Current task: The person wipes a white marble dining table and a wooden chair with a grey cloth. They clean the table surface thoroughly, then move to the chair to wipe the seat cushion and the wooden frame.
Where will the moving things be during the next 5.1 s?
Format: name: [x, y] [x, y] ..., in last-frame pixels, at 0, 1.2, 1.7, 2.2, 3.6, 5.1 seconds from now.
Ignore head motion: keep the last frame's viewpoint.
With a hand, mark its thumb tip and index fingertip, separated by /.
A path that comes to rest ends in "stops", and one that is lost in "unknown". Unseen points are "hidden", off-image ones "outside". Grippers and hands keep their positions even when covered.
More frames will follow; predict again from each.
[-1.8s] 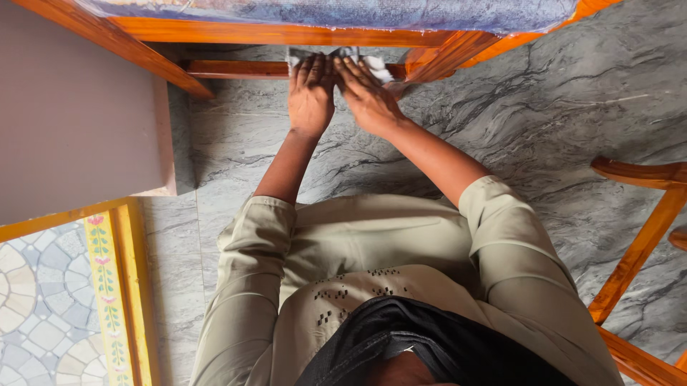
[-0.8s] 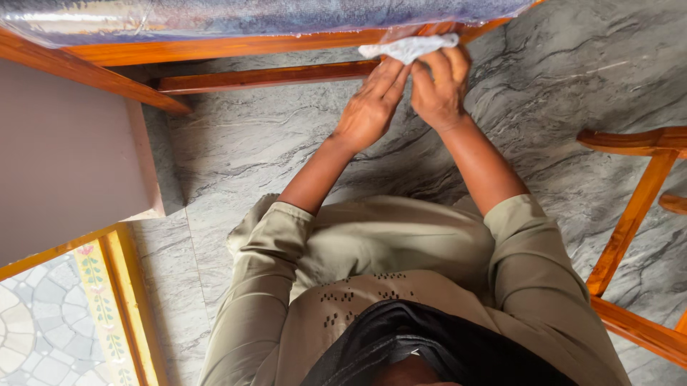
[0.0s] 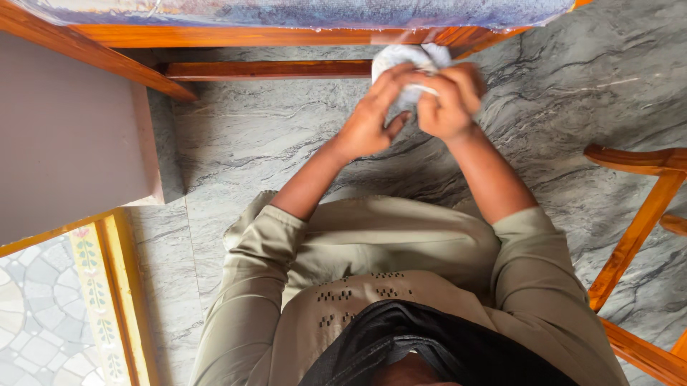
light grey cloth: [408, 66] [372, 10] [317, 31] [164, 39] [153, 55] [180, 72]
left hand: [406, 118]/[416, 77] [325, 74]/[324, 45] [307, 69]/[299, 52] [170, 58]/[147, 47] [138, 80]/[134, 78] [175, 75]/[171, 83]
right hand: [430, 87]/[427, 85] [378, 64]/[390, 27] [333, 74]/[332, 44] [228, 72]/[189, 48] [203, 84]/[150, 69] [214, 96]/[183, 59]

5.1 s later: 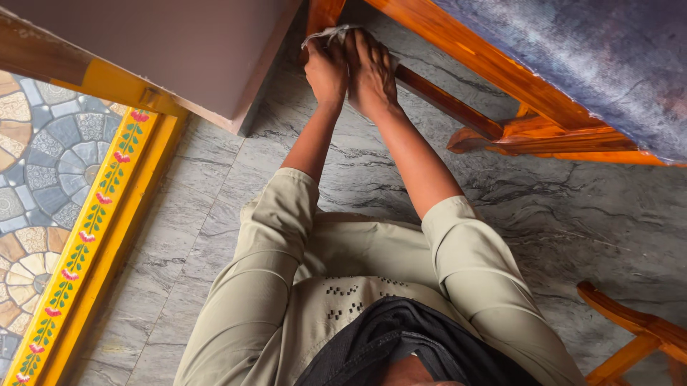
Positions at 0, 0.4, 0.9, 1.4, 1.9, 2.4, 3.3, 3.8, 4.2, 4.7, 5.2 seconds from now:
light grey cloth: [341, 39] [395, 68] [476, 163] outside [657, 29] [652, 55] [644, 95] outside outside outside outside
left hand: [336, 38]/[325, 42] [405, 85]/[391, 79] [472, 158]/[484, 142] [672, 64]/outside [614, 42]/outside unknown
right hand: [351, 73]/[354, 31] [408, 117]/[422, 70] [497, 163]/[490, 143] [644, 124]/outside [615, 55]/outside unknown

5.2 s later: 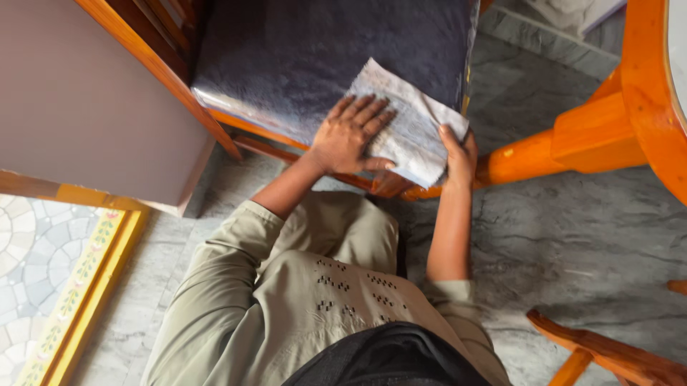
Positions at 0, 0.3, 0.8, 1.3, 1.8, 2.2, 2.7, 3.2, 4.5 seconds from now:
light grey cloth: [406, 121] [399, 119] [398, 83] [338, 66] [321, 34] [366, 59] [471, 141] hidden [525, 150]
left hand: [392, 169]/[391, 109] [387, 167]/[386, 108] [394, 129]/[391, 77] [343, 112]/[328, 59] [332, 48]/[312, 7] [375, 84]/[361, 38] [460, 181]/[473, 148] [593, 156]/[595, 142] [526, 168]/[522, 132]
right hand: [443, 127]/[451, 117] [435, 118]/[476, 98] [382, 92]/[401, 65] [330, 80]/[342, 49] [313, 39]/[324, 4] [359, 66]/[386, 41] [477, 181]/[485, 164] [560, 144]/[597, 138] [505, 163]/[546, 168]

